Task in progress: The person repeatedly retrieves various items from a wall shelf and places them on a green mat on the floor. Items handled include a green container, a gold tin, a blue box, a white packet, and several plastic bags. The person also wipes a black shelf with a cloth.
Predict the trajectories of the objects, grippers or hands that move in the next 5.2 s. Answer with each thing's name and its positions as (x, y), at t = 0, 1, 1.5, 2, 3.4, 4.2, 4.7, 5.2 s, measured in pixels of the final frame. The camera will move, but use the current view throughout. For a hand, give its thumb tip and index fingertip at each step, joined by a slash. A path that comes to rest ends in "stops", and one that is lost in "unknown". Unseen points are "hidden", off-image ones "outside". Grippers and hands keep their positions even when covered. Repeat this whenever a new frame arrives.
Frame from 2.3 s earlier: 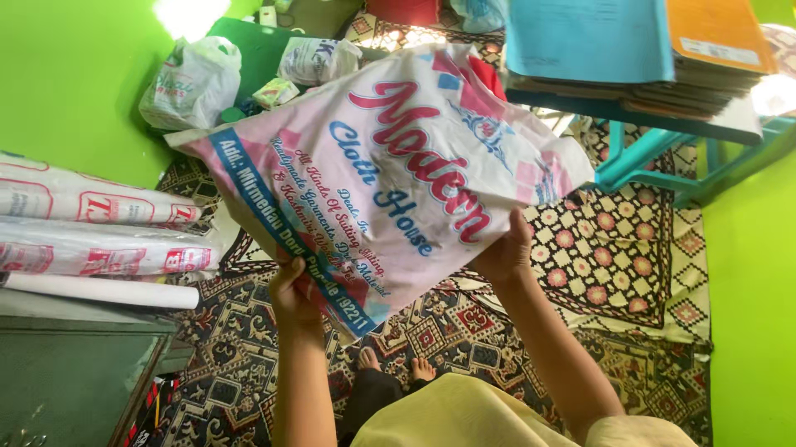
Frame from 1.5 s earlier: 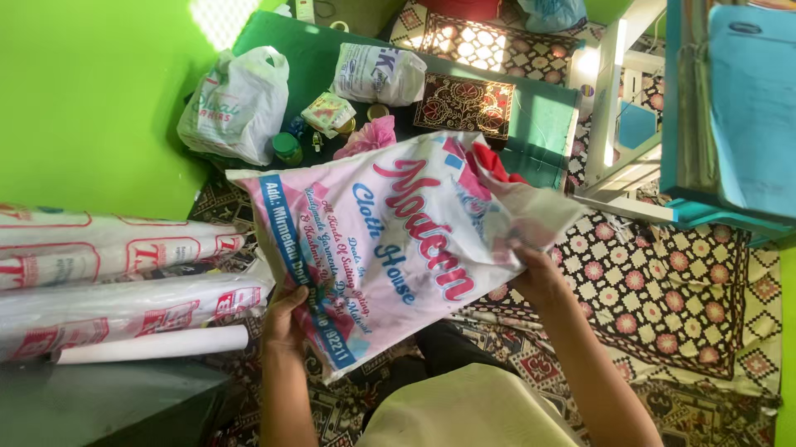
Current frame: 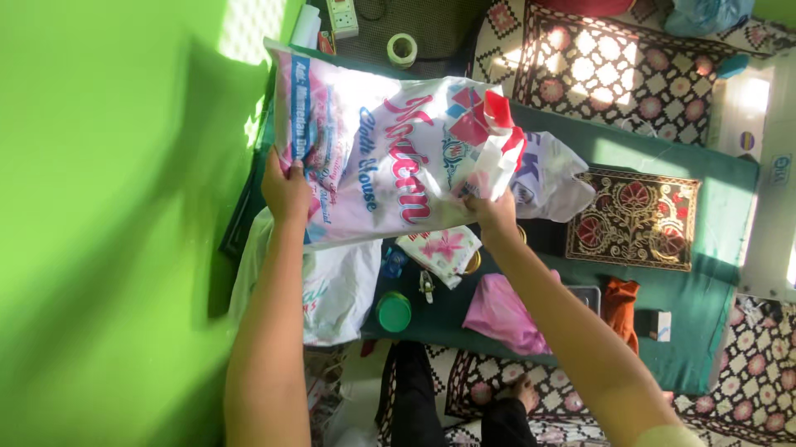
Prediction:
white and pink Modern Cloth House bag: (388, 155) (379, 118) (330, 115) (330, 115) hidden hidden hidden hidden
left hand: (301, 163)/(283, 145) (381, 157)/(369, 139) (381, 161)/(360, 139) (468, 270)/(431, 197) outside outside outside outside
right hand: (467, 199)/(477, 177) (421, 160)/(445, 150) (398, 161)/(425, 117) (469, 260)/(532, 190) unknown

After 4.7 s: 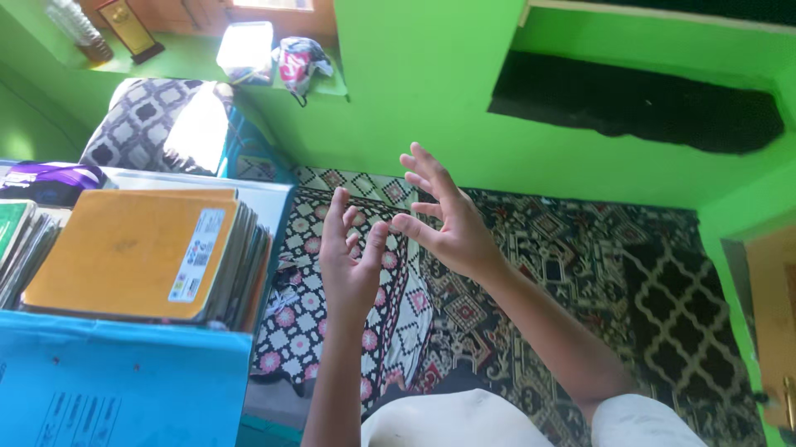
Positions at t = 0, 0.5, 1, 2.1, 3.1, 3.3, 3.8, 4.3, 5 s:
crumpled white, black and pink printed cloth bag: (300, 62) (300, 62) (300, 62) (299, 85) (335, 2) (413, 9) (575, 82) (663, 127) (765, 159)
left hand: (383, 225)/(338, 190) (329, 104)/(286, 96) (285, 92)/(259, 92) (300, 115)/(297, 104) (334, 22)/(324, 8) (403, 18)/(397, 7) (557, 85)/(554, 79) (629, 132)/(640, 144) (653, 202)/(642, 196)
right hand: (394, 221)/(417, 144) (346, 73)/(353, 12) (296, 58)/(301, 17) (303, 77)/(321, 58) (362, 10)/(362, 20) (444, 13)/(439, 36) (592, 109)/(579, 109) (676, 144)/(650, 141) (742, 168)/(793, 148)

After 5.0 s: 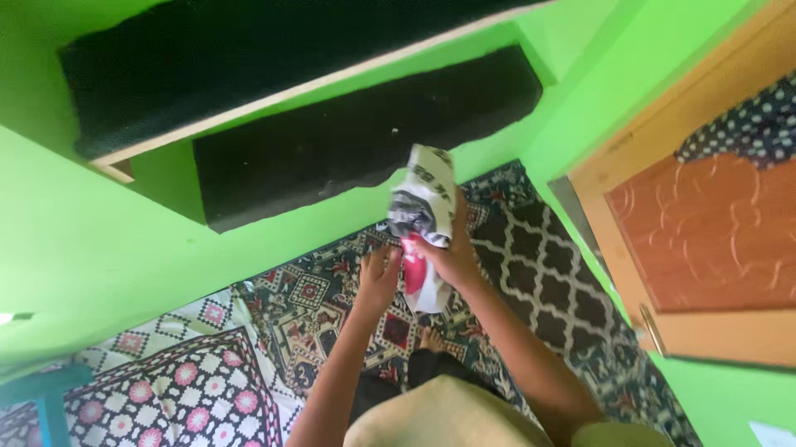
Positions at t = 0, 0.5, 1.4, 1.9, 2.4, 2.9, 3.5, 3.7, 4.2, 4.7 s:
crumpled white, black and pink printed cloth bag: (423, 221) (553, 199) (540, 71) (527, 62) (506, 56) (503, 51) (465, 66) (465, 66) (396, 101) (422, 91)
left hand: (394, 260)/(388, 250) (407, 263)/(390, 253) (451, 150)/(422, 136) (460, 121)/(433, 96) (463, 103)/(439, 87) (461, 104)/(436, 88) (397, 128)/(354, 112) (389, 145)/(345, 133) (391, 151)/(348, 135) (394, 149)/(352, 131)
right hand: (409, 242)/(449, 182) (526, 218)/(581, 164) (529, 103)/(558, 50) (529, 95)/(539, 46) (511, 83)/(510, 35) (501, 70)/(506, 23) (468, 97)/(474, 51) (474, 96)/(474, 49) (414, 123)/(391, 86) (441, 113)/(421, 74)

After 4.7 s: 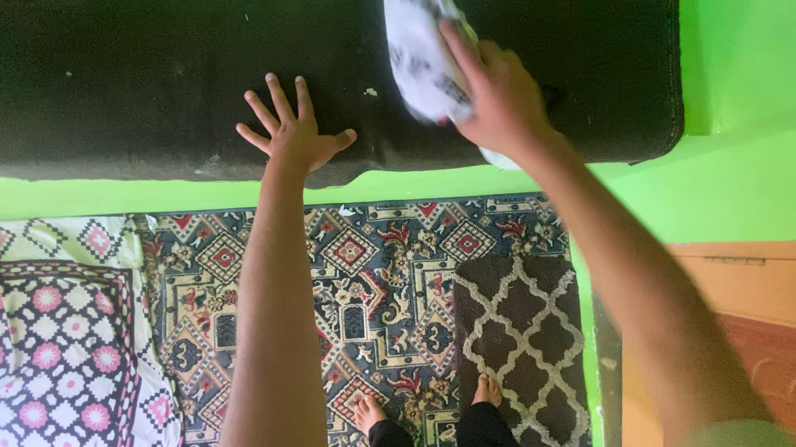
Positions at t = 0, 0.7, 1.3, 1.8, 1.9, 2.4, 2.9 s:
crumpled white, black and pink printed cloth bag: (433, 65) (443, 99) (425, 29) (575, 173) (563, 190) (469, 46) (614, 85)
left hand: (356, 141)/(298, 78) (349, 136)/(288, 69) (371, 58)/(353, 18) (369, 54)/(351, 12) (369, 55)/(352, 15) (407, 74)/(407, 29) (429, 84)/(409, 31)
right hand: (456, 119)/(443, 29) (469, 174)/(449, 98) (428, 98)/(437, 2) (543, 231)/(601, 159) (534, 243)/(597, 179) (459, 114)/(477, 25) (584, 139)/(660, 61)

